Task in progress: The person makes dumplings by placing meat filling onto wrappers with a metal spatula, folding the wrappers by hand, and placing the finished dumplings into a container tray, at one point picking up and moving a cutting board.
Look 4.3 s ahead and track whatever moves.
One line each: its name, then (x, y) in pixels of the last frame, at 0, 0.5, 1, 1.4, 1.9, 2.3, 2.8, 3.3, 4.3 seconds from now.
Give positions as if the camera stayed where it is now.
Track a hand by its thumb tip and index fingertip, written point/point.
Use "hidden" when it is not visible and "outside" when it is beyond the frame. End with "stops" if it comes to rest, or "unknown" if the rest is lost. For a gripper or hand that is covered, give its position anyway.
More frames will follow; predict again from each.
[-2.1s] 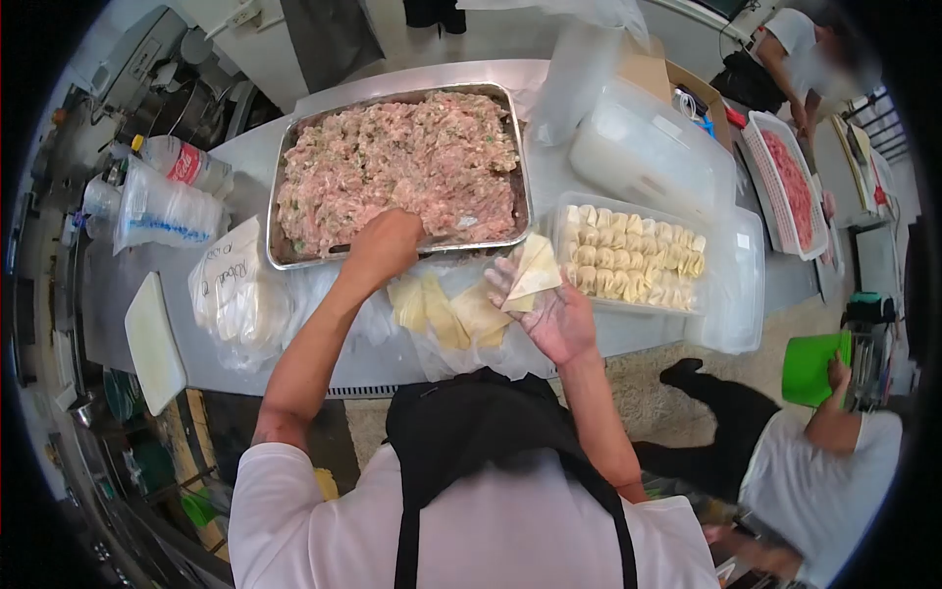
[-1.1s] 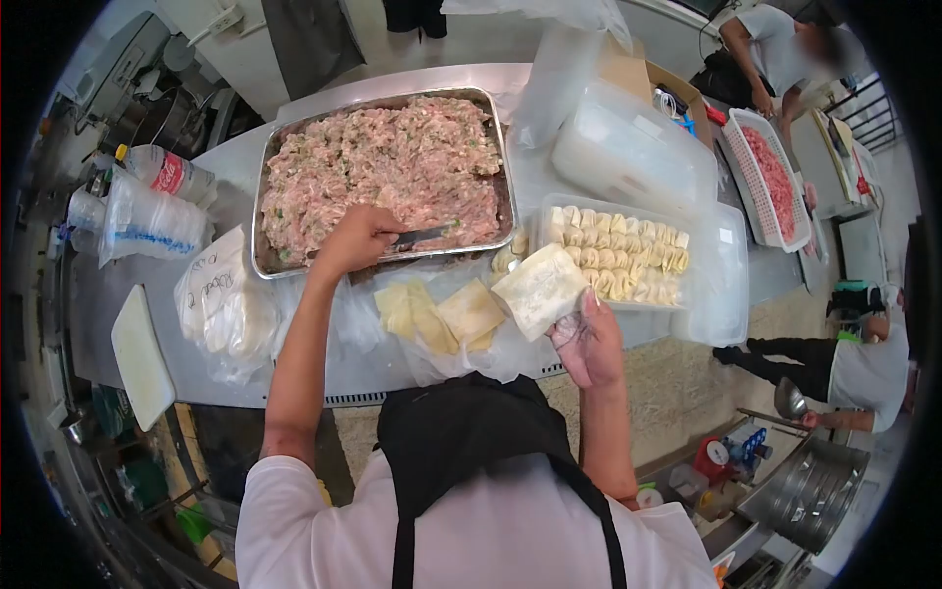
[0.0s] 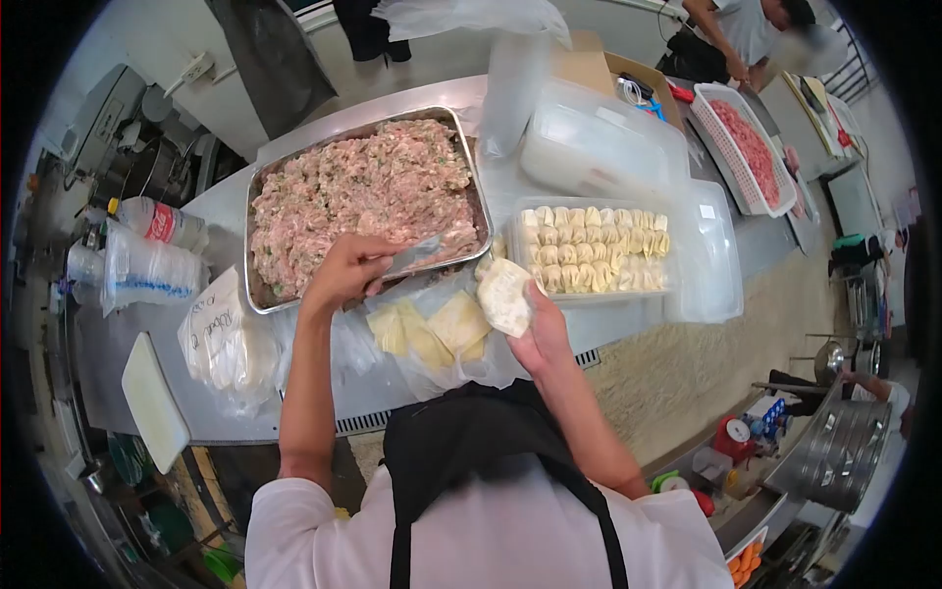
metal spatula: (408, 255) (460, 284) (423, 248) (430, 256) (486, 275) (494, 272) (482, 286) (526, 251) (424, 273)
square dumpling wrapper: (505, 297) (513, 257) (549, 259) (550, 267) (522, 253) (537, 250) (545, 283) (550, 290) (636, 279)
left hand: (387, 265)/(406, 254) (415, 326)/(433, 302) (396, 260)/(412, 245) (400, 263)/(421, 252) (436, 306)/(460, 288) (455, 309)/(476, 289) (428, 323)/(451, 298) (532, 330)/(504, 316) (456, 326)/(426, 317)
right hand: (531, 277)/(504, 266) (530, 245)/(503, 235) (579, 242)/(557, 226) (566, 257)/(553, 239) (549, 237)/(520, 223) (563, 256)/(535, 216) (525, 283)/(532, 252) (573, 255)/(542, 264) (633, 279)/(637, 268)

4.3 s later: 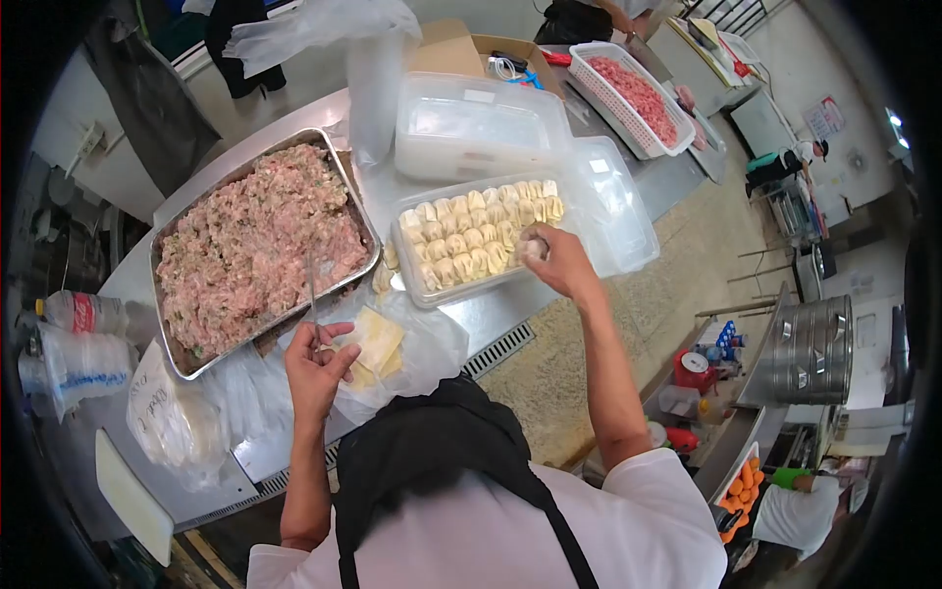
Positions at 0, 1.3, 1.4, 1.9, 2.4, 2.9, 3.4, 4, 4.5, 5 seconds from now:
metal spatula: (313, 302) (285, 355) (302, 354) (314, 353) (287, 363) (265, 376) (279, 364) (258, 323) (273, 308) (275, 296)
square dumpling wrapper: hidden hidden hidden hidden hidden (358, 346) (369, 336) (375, 333) (421, 318) (420, 333)
small stack of dumpling wrappers: (377, 340) (377, 340) (377, 340) (389, 346) (394, 332) (346, 353) (364, 346) stops
left hand: (357, 345)/(327, 344) (309, 377)/(297, 381) (322, 378)/(310, 381) (331, 382)/(317, 383) (305, 393)/(295, 391) (285, 407)/(278, 409) (294, 393)/(286, 395) (234, 351)/(237, 337) (255, 329)/(262, 319) (257, 314)/(269, 294)
right hand: (528, 252)/(530, 239) (370, 356)/(339, 345) (372, 352)/(338, 341) (380, 345)/(363, 340) (370, 348)/(369, 328) (344, 354)/(344, 334) (376, 347)/(379, 336) (391, 322)/(390, 327) (432, 322)/(434, 320) (455, 309)/(429, 301)

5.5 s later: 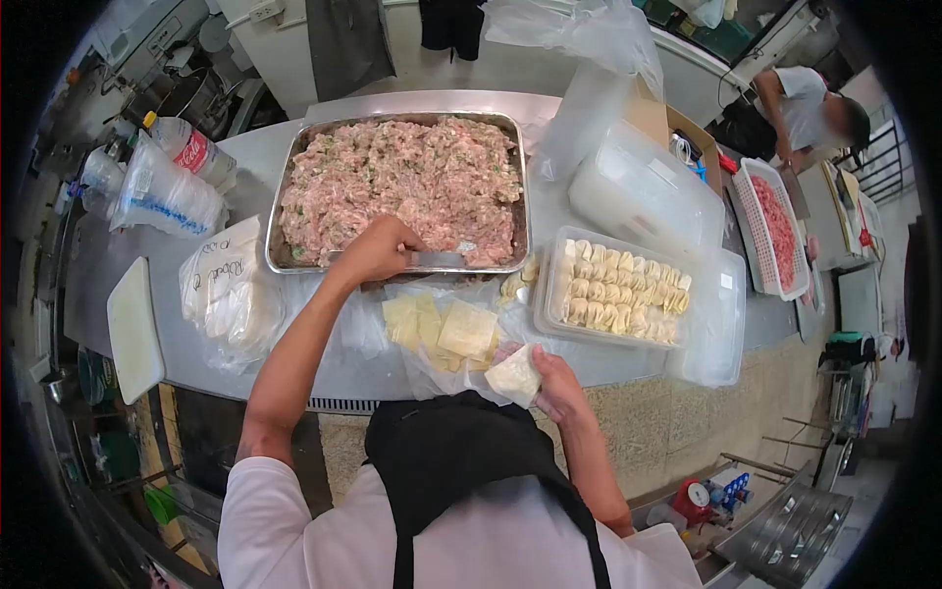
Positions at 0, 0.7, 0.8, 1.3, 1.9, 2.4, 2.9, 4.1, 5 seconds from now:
metal spatula: (430, 261) (411, 253) (413, 255) (457, 274) (481, 301) (502, 316) (459, 274) (422, 280) (432, 258)
square dumpling wrapper: (514, 375) (504, 317) (512, 314) (516, 280) (540, 281) (539, 300) (692, 329) hidden hidden
square dumpling wrapper: (467, 330) (467, 330) (467, 330) (467, 330) (467, 330) (467, 330) (467, 330) (464, 324) (528, 329)
left hand: (411, 259)/(428, 249) (392, 263)/(400, 253) (393, 267)/(399, 257) (432, 297)/(440, 279) (442, 327)/(461, 311) (456, 332)/(472, 321) (411, 312)/(424, 291) (396, 317)/(401, 288) (409, 258)/(419, 253)
right hand: (529, 346)/(510, 348) (537, 309)/(516, 295) (548, 308)/(523, 290) (548, 274)/(520, 255) (560, 274)/(537, 254) (515, 309)/(525, 286) (688, 309)/(674, 317) (470, 352)/(470, 340) (581, 298)/(548, 290)

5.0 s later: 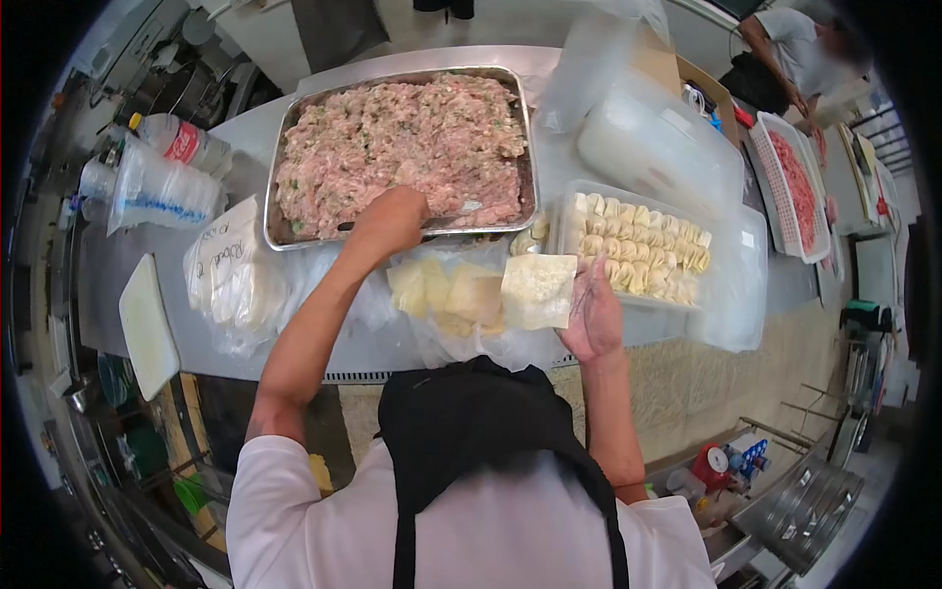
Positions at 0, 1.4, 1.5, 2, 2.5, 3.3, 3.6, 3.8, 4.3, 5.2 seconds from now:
metal spatula: (433, 221) (434, 226) (442, 237) (481, 261) (502, 249) (457, 232) (445, 232) (444, 234) (415, 241) (408, 226)
square dumpling wrapper: (539, 292) (537, 251) (516, 243) (539, 232) (546, 222) (682, 284) (675, 282) (668, 280) hidden hidden
square dumpling wrapper: (474, 294) (474, 294) (474, 294) (474, 294) (474, 294) (474, 294) (474, 294) (474, 294) (467, 290) (527, 280)
left hand: (408, 222)/(419, 216) (406, 237)/(423, 227) (415, 248)/(431, 236) (437, 283)/(455, 267) (453, 289)/(473, 269) (403, 278)/(423, 251) (397, 278)/(414, 251) (395, 280)/(410, 253) (394, 282)/(399, 248) (386, 228)/(393, 224)
right hand: (594, 257)/(557, 249) (568, 239)/(543, 220) (553, 229)/(524, 212) (561, 220)/(533, 200) (538, 266)/(551, 211) (687, 281)/(692, 275) (668, 293)/(680, 278) (661, 289)/(676, 274) (464, 314)/(464, 302) (568, 262)/(542, 251)

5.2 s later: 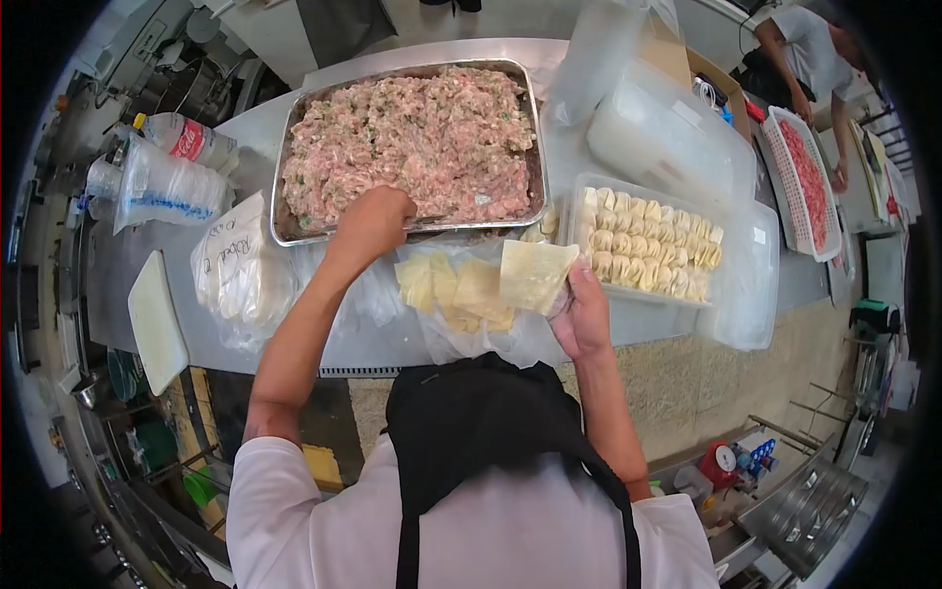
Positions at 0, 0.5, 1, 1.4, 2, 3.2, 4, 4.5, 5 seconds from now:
metal spatula: (415, 221) (431, 228) (482, 254) (492, 253) (437, 222) (429, 230) (418, 214) (422, 219) (392, 193)
square dumpling wrapper: (536, 275) (525, 254) (525, 228) (533, 227) (688, 277) hidden hidden hidden hidden
square dumpling wrapper: (478, 287) (478, 287) (478, 287) (478, 287) (478, 287) (478, 287) (492, 281) (522, 260) (518, 213)
left hand: (392, 223)/(399, 219) (401, 241)/(410, 233) (443, 284)/(453, 270) (452, 285)/(467, 270) (389, 278)/(401, 257) (398, 277)/(401, 247) (386, 221)/(395, 218) (395, 228)/(409, 220) (375, 228)/(385, 208)
right hand: (577, 258)/(550, 246) (562, 242)/(536, 226) (552, 214)/(526, 197) (558, 235)/(536, 202) (687, 247)/(663, 261) (539, 308)/(530, 291) (511, 275)/(509, 269) (551, 249)/(525, 235) (554, 207)/(526, 188)

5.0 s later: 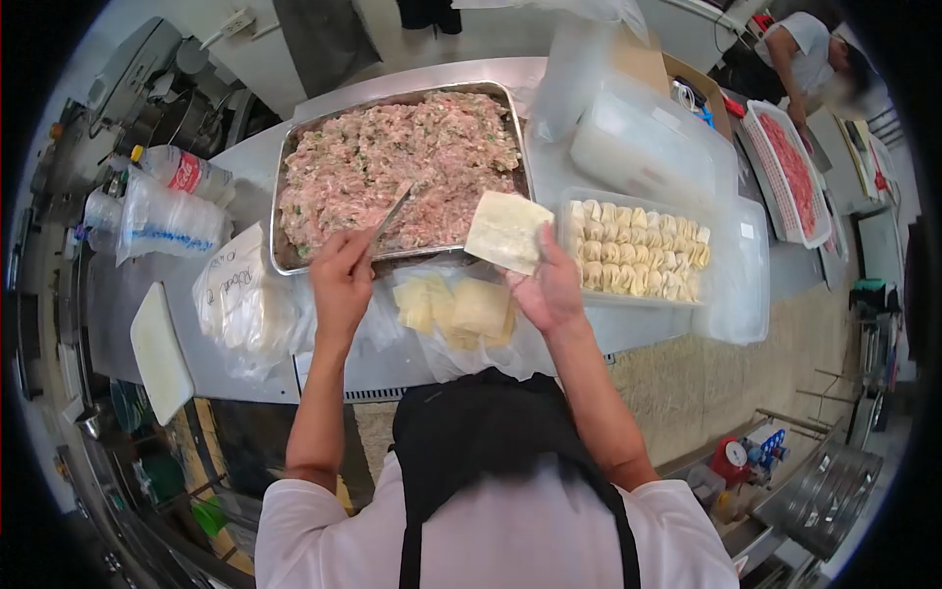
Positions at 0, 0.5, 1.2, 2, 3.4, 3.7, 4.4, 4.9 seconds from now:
metal spatula: (387, 219) (384, 243) (447, 238) (414, 225) (490, 263) (486, 270) (425, 240) (422, 240)
square dumpling wrapper: (508, 231) (523, 248) (550, 250) (565, 237) (531, 235) (539, 245) (717, 278) (695, 282)
left hand: (373, 254)/(381, 234) (358, 256)/(368, 245) (411, 255)/(428, 242) (367, 248)/(392, 226) (452, 293)/(470, 278) (441, 303)/(459, 286) (376, 296)/(389, 268) (377, 293)/(390, 266)
right hand: (541, 223)/(513, 206) (556, 240)/(524, 221) (582, 242)/(556, 224) (590, 233)/(568, 216) (562, 229)/(535, 211) (519, 272)/(528, 229) (723, 254)/(709, 272) (680, 294)/(692, 282)

